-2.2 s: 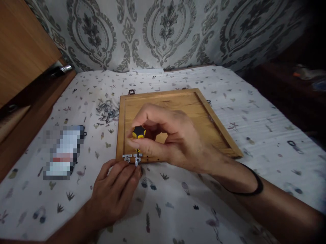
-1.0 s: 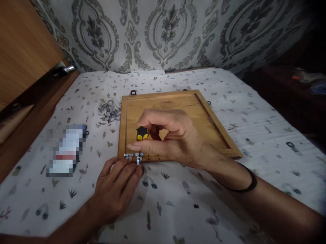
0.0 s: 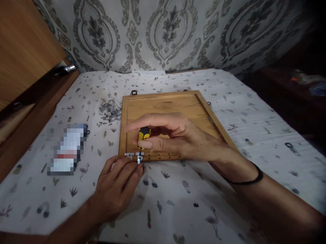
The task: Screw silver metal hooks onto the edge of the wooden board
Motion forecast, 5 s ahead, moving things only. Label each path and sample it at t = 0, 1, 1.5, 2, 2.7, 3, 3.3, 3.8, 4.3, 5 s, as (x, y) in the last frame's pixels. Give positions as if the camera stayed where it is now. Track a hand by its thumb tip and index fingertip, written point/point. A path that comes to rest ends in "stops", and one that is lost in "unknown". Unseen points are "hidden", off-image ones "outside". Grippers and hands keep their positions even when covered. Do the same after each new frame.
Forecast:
right hand: (137, 146)/(131, 139) (122, 146)/(143, 140) (133, 142)/(130, 136) (132, 137)/(131, 129) (128, 142)/(138, 136) (137, 144)/(128, 136) (128, 147)/(136, 134) (129, 146)/(134, 140) (129, 138)/(143, 136) (127, 143)/(139, 137)

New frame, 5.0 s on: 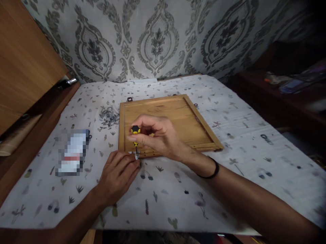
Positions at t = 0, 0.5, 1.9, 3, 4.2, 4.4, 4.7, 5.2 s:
yellow and black screwdriver: (135, 134) (134, 136) (134, 132) hidden hidden hidden (155, 148) (158, 136)
left hand: (138, 165)/(141, 163) (138, 165)/(141, 163) (138, 165)/(141, 162) (137, 164)/(141, 165) (119, 155)/(123, 154) (121, 156)/(125, 156) (132, 156)/(134, 153) (128, 145)/(131, 145)
right hand: (124, 138)/(133, 134) (130, 140)/(133, 140) (128, 134)/(129, 132) (124, 101)/(128, 125) (149, 164)/(143, 166) (146, 161)/(145, 165) (132, 151)/(140, 151) (126, 136)/(142, 143)

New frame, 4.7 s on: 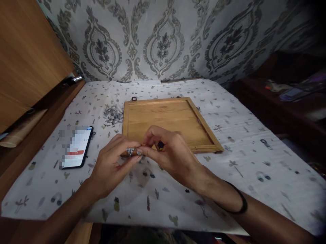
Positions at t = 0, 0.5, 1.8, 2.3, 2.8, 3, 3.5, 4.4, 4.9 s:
yellow and black screwdriver: (160, 145) (166, 133) (203, 132) (207, 132) (208, 132) (209, 132) (207, 134) (217, 124) (217, 122)
left hand: (138, 152)/(140, 149) (134, 141)/(136, 142) (140, 148)/(139, 150) (142, 150)/(143, 152) (144, 149)/(141, 152) (145, 149)/(141, 152) stops
right hand: (138, 147)/(146, 148) (135, 131)/(150, 139) (175, 122)/(187, 137) (178, 122)/(192, 137) (181, 119)/(193, 138) (181, 119)/(194, 137) (180, 121)/(191, 138) (203, 107)/(192, 128) (203, 115)/(192, 121)

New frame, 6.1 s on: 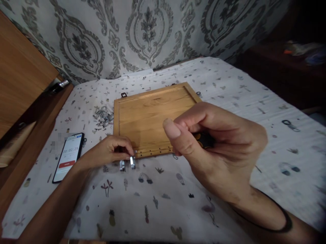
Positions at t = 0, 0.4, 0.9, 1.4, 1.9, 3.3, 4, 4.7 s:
yellow and black screwdriver: (202, 139) (204, 140) (149, 133) (97, 151) (97, 155) (104, 141) (103, 144) (104, 141)
left hand: (134, 156)/(133, 158) (129, 152)/(131, 151) (131, 174)/(134, 167) (125, 171)/(132, 168) (127, 171)/(131, 168) (129, 171)/(131, 169) (128, 171)/(132, 168) (125, 173)/(132, 167)
right hand: (152, 128)/(177, 148) (157, 123)/(179, 146) unknown

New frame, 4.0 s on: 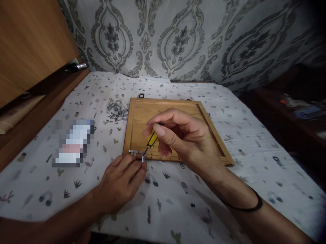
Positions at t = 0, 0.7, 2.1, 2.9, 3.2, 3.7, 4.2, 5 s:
yellow and black screwdriver: (152, 140) (153, 137) (151, 138) (145, 138) (147, 140) (151, 137) (153, 136) (154, 138)
right hand: (152, 126)/(148, 127) (152, 132)/(156, 129) (149, 134)/(150, 130) (148, 135)/(142, 126) (148, 135)/(143, 130) (150, 135)/(140, 126) (149, 139)/(146, 129) (146, 144)/(147, 137)

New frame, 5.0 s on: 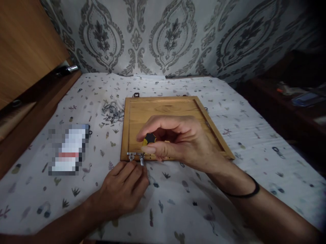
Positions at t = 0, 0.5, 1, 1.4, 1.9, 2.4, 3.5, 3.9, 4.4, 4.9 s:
yellow and black screwdriver: (147, 142) (148, 143) (150, 142) (152, 137) (152, 136) (148, 140) (150, 136) (158, 139) (158, 144) (163, 138)
left hand: (143, 177)/(146, 173) (143, 178)/(146, 172) (144, 179)/(147, 173) (145, 179)/(147, 172) (144, 178)/(148, 171) (148, 147)/(137, 132) (138, 136)/(128, 132) (142, 176)/(148, 170) stops
right hand: (139, 151)/(141, 142) (142, 145)/(138, 140) (146, 142)/(138, 140) (142, 149)/(151, 142) (137, 147)/(152, 142) (141, 151)/(132, 110) (146, 145)/(130, 127) (148, 149)/(152, 144) (154, 152)/(142, 146) (145, 147)/(169, 137)

